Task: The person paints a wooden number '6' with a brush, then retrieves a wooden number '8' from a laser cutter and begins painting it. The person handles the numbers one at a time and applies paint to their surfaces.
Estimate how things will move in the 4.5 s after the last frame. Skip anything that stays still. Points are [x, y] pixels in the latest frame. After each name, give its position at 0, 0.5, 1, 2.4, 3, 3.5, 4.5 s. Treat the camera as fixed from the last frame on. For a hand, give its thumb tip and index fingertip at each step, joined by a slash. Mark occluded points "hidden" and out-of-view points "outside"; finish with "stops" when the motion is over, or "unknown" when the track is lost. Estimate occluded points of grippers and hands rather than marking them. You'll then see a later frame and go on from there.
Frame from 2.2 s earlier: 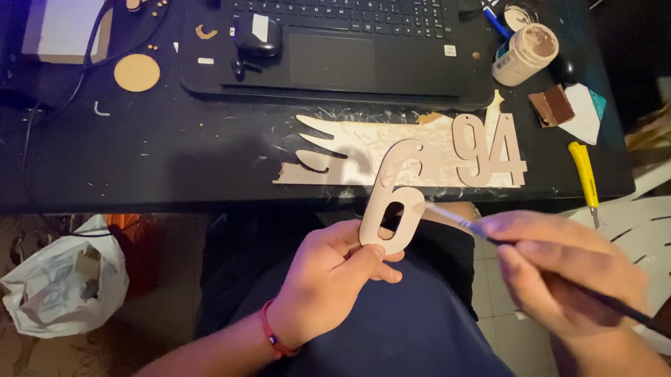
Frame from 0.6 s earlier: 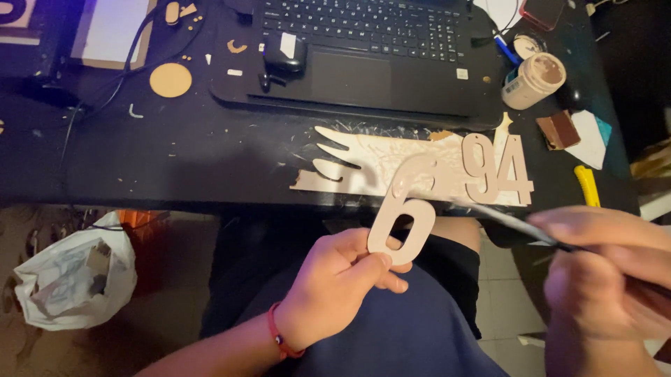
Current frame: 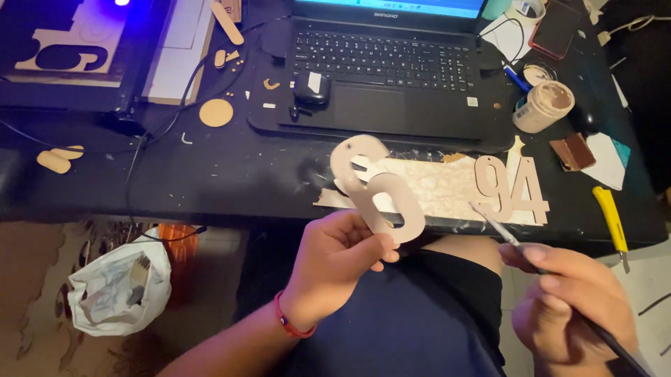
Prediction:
wooden number 6: [377, 188] [398, 192] [368, 171] [386, 189] [396, 201] [402, 206] [404, 215]
black-handled paintbrush: [556, 286] [504, 287] [539, 294] [541, 265] [544, 295] [502, 273] [571, 243]
left hand: [391, 239]/[393, 239] [396, 236]/[383, 262] [358, 208]/[339, 237] [369, 228]/[357, 255] [374, 236]/[362, 266] [381, 240]/[348, 266] [378, 248]/[361, 278]
right hand: [557, 295]/[548, 284] [443, 229]/[440, 235] [489, 279]/[487, 263] [489, 253]/[488, 238] [521, 305]/[492, 260] [449, 261]/[447, 247] [500, 216]/[501, 206]

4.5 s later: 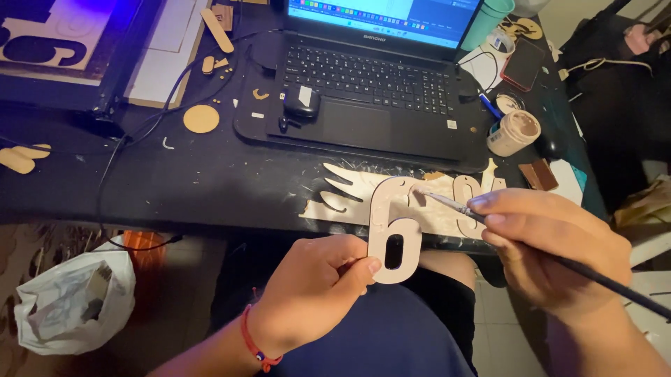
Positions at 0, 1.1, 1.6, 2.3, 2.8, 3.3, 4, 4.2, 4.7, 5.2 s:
wooden number 6: [395, 228] [402, 235] [401, 236] [394, 220] [382, 205] [397, 227] [367, 237] [364, 242] [367, 248] [372, 257]
black-handled paintbrush: [554, 258] [559, 197] [559, 182] [541, 234] [501, 251] [466, 251] [507, 265] [531, 282] [516, 276] [529, 287]
left hand: [369, 260]/[352, 290] [375, 266]/[359, 295] [375, 266]/[360, 293] [372, 252]/[351, 281] [382, 246]/[380, 268] [384, 270]/[378, 198] [366, 283]/[346, 203] [367, 290]/[342, 215] [373, 300]/[338, 227] [380, 305]/[343, 246]
right hand: [490, 231]/[490, 222] [534, 197]/[528, 192] [540, 186]/[535, 178] [535, 237]/[529, 228] [514, 252]/[502, 245] [477, 247]/[467, 244] [518, 263]/[512, 261] [530, 287]/[531, 273] [483, 276]/[506, 273] [486, 287]/[509, 283]

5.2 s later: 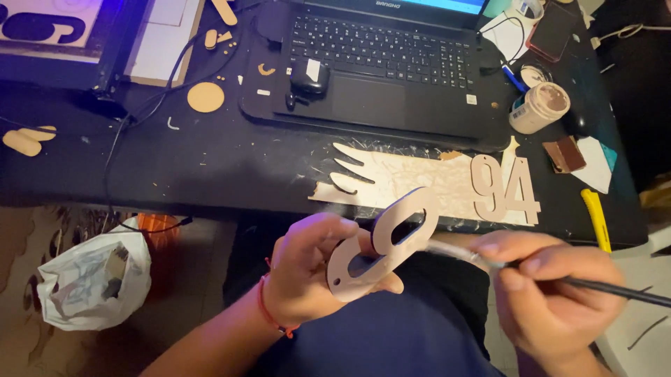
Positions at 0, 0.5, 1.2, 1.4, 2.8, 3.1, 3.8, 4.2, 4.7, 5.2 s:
wooden number 6: [384, 244] [387, 254] [382, 256] [375, 252] [374, 260] [368, 256] [374, 261] [377, 265] stops
black-handled paintbrush: [556, 278] [554, 297] [585, 285] [579, 289] [614, 281] [596, 304] [607, 245] [596, 247] [605, 256] [596, 261]
left hand: [392, 293]/[354, 232] [401, 276]/[358, 254] [393, 282]/[348, 276] [385, 306]/[335, 232] [369, 315]/[332, 230] [366, 310]/[327, 225] [370, 320]/[333, 230] [373, 322]/[337, 234] stops
right hand: [508, 277]/[533, 273] [503, 286]/[530, 288] [557, 278]/[589, 289] [531, 284]/[559, 283] [612, 286]/[646, 278] [581, 308]/[610, 294] [573, 252]/[588, 238] [579, 251]/[601, 236] [573, 262]/[596, 247] [573, 268]/[593, 254]

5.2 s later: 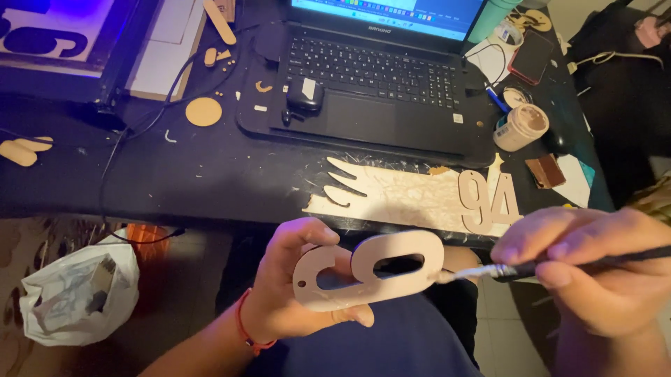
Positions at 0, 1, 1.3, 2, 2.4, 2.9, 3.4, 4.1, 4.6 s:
wooden number 6: [368, 271] [382, 257] [380, 244] [385, 243] [384, 244] [378, 245] [382, 248] [376, 251] [376, 256]
black-handled paintbrush: [566, 264] [542, 288] [519, 296] [504, 320] [499, 323] [520, 314] [525, 290] [562, 278] [564, 284]
left hand: [366, 325]/[329, 242] [395, 291]/[379, 258] [391, 286]/[351, 229] [394, 277]/[372, 252] [385, 266]/[372, 255] [388, 269]/[371, 254] [393, 275]/[380, 261] [385, 292]/[369, 258] [387, 291]/[370, 259]
right hand: [546, 271]/[563, 257] [535, 276]/[555, 283] [496, 282]/[522, 283] [479, 307]/[500, 303] [478, 313]/[496, 303] [488, 295]/[507, 296] [501, 290]/[522, 278] [527, 257]/[555, 261] [529, 263]/[559, 268]

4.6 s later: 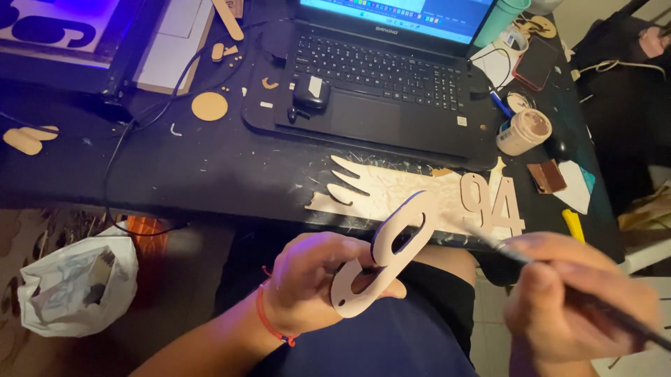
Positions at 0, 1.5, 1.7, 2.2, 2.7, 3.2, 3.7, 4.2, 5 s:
wooden number 6: [384, 254] [362, 270] [364, 273] [368, 277] [371, 280] [375, 283] [371, 277] [372, 277] [391, 300]
black-handled paintbrush: [571, 287] [605, 251] [577, 291] [584, 253] [583, 212] [581, 206] [574, 225] [572, 223] [537, 183]
left hand: [394, 289]/[379, 257] [355, 328]/[318, 237] [355, 333]/[321, 241] [358, 335]/[324, 243] [357, 340]/[334, 242] [359, 345]/[343, 243] [356, 338]/[341, 238] [360, 335]/[341, 238] [350, 321]/[409, 257]
right hand: [537, 265]/[567, 271] [622, 256]/[650, 250] [541, 296]/[567, 295] [562, 259]/[587, 250] [573, 219]/[599, 200] [589, 209]/[603, 189] [581, 226]/[588, 208] [570, 230]/[574, 209] [536, 198]/[537, 190]

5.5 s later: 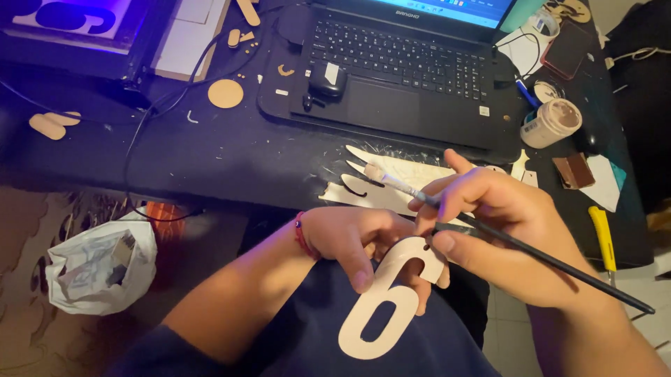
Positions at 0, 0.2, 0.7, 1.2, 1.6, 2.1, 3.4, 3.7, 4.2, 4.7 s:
wooden number 6: [390, 294] [392, 285] [412, 204] [406, 202] [407, 205] [407, 207] stops
black-handled paintbrush: [508, 239] [511, 237] [545, 193] [544, 194] [560, 299] [551, 286] [598, 266] [577, 308] [562, 295] [575, 283]
left hand: [361, 288]/[441, 280] [371, 271]/[435, 269] [397, 259]/[374, 193] [398, 244]/[373, 193] [403, 241]/[376, 198] [404, 249]/[376, 198] [405, 254]/[374, 209] [405, 250]/[375, 205] [403, 250]/[371, 204] [403, 252]/[373, 210]
right hand: [436, 235]/[444, 221] [435, 239]/[454, 222] [474, 175]/[500, 167] [501, 168]/[511, 159] [532, 286]/[515, 257] [505, 256]/[494, 249] [530, 221]/[528, 221] [519, 271]/[511, 262] [518, 264]/[510, 254] [518, 228]/[517, 224]

